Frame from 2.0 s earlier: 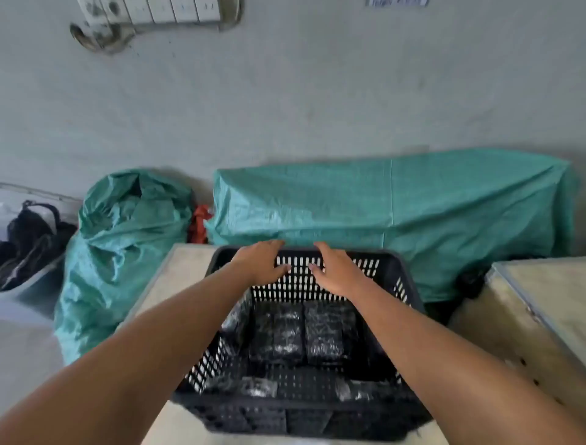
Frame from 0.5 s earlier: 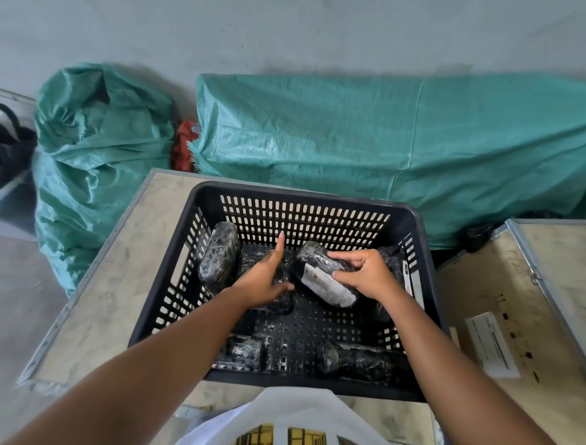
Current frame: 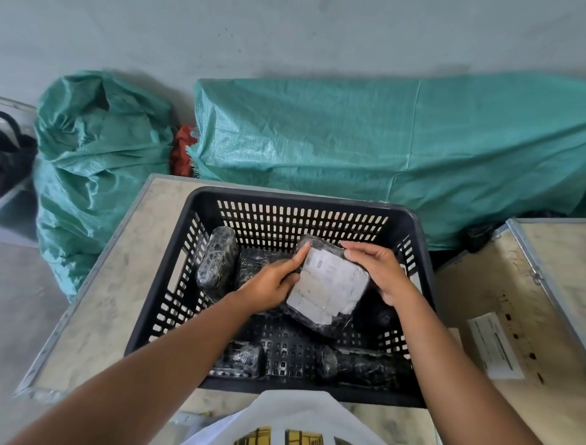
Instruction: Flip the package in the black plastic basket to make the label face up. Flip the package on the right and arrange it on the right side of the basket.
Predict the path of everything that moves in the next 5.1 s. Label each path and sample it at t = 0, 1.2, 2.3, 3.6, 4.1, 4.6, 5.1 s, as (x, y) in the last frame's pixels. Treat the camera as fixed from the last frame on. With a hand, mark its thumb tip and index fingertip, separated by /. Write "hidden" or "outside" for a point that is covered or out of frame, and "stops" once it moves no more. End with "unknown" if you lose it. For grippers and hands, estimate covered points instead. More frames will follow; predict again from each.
black wrapped package with white label: (325, 285) (327, 280) (323, 321) stops
black package with long shipping label: (382, 310) (382, 310) (378, 287) (373, 285) (357, 265) (342, 270) (341, 276)
left hand: (298, 277)/(308, 243) (316, 291)/(311, 259) (300, 307)/(305, 270) (330, 262)/(341, 232) (313, 247)/(322, 212) (319, 295)/(316, 252) (317, 297)/(310, 256)
right hand: (343, 255)/(340, 244) (339, 302)/(334, 264) (359, 289)/(372, 254) (378, 229)/(399, 197) (337, 279)/(358, 227) (326, 294)/(347, 255) (334, 291)/(351, 256)

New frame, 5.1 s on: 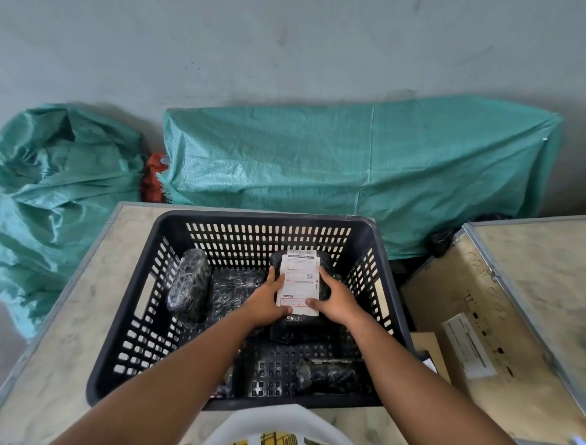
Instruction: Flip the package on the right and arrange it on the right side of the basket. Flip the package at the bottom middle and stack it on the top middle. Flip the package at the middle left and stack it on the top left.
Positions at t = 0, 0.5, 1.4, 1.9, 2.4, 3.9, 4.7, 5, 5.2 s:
black package with long shipping label: (300, 284) (298, 325) stops
plastic-wrapped package with barcode label: (331, 375) (331, 375) (325, 356) (305, 317) (320, 264) (303, 280) (313, 281) stops
left hand: (290, 311)/(282, 271) (312, 336)/(318, 317) (305, 359)/(323, 340) (273, 287)/(285, 267) (294, 261)/(287, 211) (295, 301)/(284, 258) (143, 306)/(147, 282) stops
right hand: (307, 304)/(321, 268) (349, 365)/(334, 340) (336, 362)/(328, 335) (323, 335)/(323, 297) (330, 280)/(341, 242) (310, 293)/(319, 260) (225, 329)/(215, 296) (246, 332)/(217, 301) (254, 322)/(216, 298)

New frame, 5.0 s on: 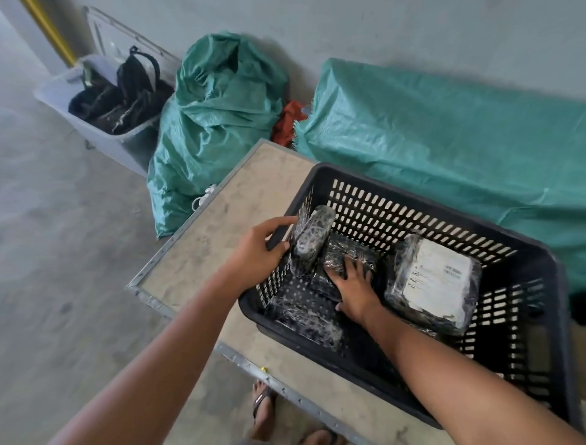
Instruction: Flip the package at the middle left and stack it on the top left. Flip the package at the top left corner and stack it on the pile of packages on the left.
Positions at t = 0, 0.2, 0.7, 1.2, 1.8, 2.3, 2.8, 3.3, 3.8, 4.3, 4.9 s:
black wrapped package with white label: (344, 266) (347, 266) (339, 260) (388, 279) (460, 277) (386, 231) (364, 251) (358, 264) (356, 265) (355, 290) (355, 290)
left hand: (286, 241)/(298, 219) (285, 240)/(298, 221) (282, 240)/(296, 221) (312, 228)/(319, 206) (389, 247)/(419, 239) (350, 224)/(367, 201) (339, 261)/(351, 226) (328, 277)/(335, 243) (334, 276)/(335, 256) (308, 215)/(313, 194) (283, 235)/(308, 209)
right hand: (344, 303)/(327, 262) (355, 297)/(328, 260) (344, 284)/(328, 256) (410, 260)/(398, 244) (503, 232)/(483, 209) (377, 251)/(407, 207) (357, 270)/(382, 233) (365, 288)/(372, 262) (364, 290)/(376, 266) (335, 242)/(345, 219) (303, 254)/(320, 232)

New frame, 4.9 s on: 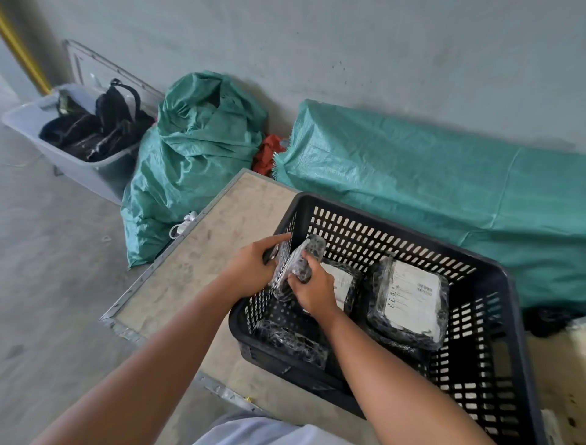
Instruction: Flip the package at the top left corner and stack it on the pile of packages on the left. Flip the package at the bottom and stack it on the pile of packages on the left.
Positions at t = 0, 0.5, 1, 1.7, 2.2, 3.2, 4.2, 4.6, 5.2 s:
plastic-wrapped package with barcode label: (299, 264) (320, 274) (378, 283) (350, 260) (341, 278) (343, 282) (361, 301) stops
plastic-wrapped package with barcode label: (293, 342) (293, 342) (293, 342) (293, 342) (293, 342) (293, 342) (303, 338) (308, 334) (372, 292)
left hand: (270, 258)/(293, 233) (279, 255)/(290, 233) (350, 259)/(362, 237) (337, 255)/(344, 237) (315, 288)/(327, 248) (326, 265)/(327, 230) (270, 334)/(305, 308) (287, 317)/(309, 293) (333, 294)/(346, 239)
right hand: (288, 277)/(303, 255) (334, 268)/(335, 245) (429, 258)/(413, 233) (349, 283)/(371, 241) (341, 297)/(357, 260) (346, 287)/(361, 260) (325, 347)/(311, 332) (326, 334)/(315, 324) (418, 271)/(408, 263)

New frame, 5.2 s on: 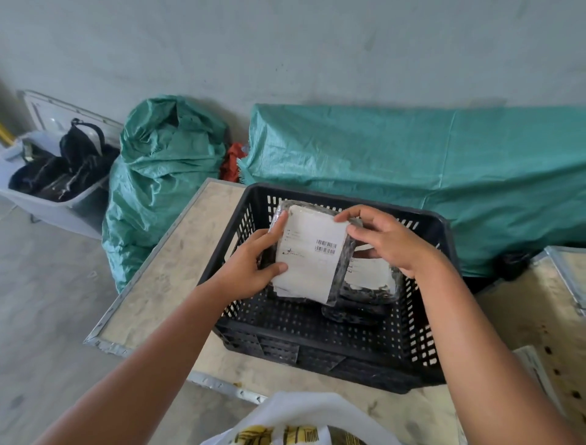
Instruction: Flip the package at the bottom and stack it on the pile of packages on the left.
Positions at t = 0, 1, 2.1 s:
plastic-wrapped package with barcode label: (309, 253) (304, 245) (302, 224)
left hand: (283, 265)/(282, 213) (286, 254)/(288, 219) (307, 258)/(313, 245)
right hand: (346, 228)/(334, 221) (306, 267)/(323, 230) (353, 169)/(352, 149)

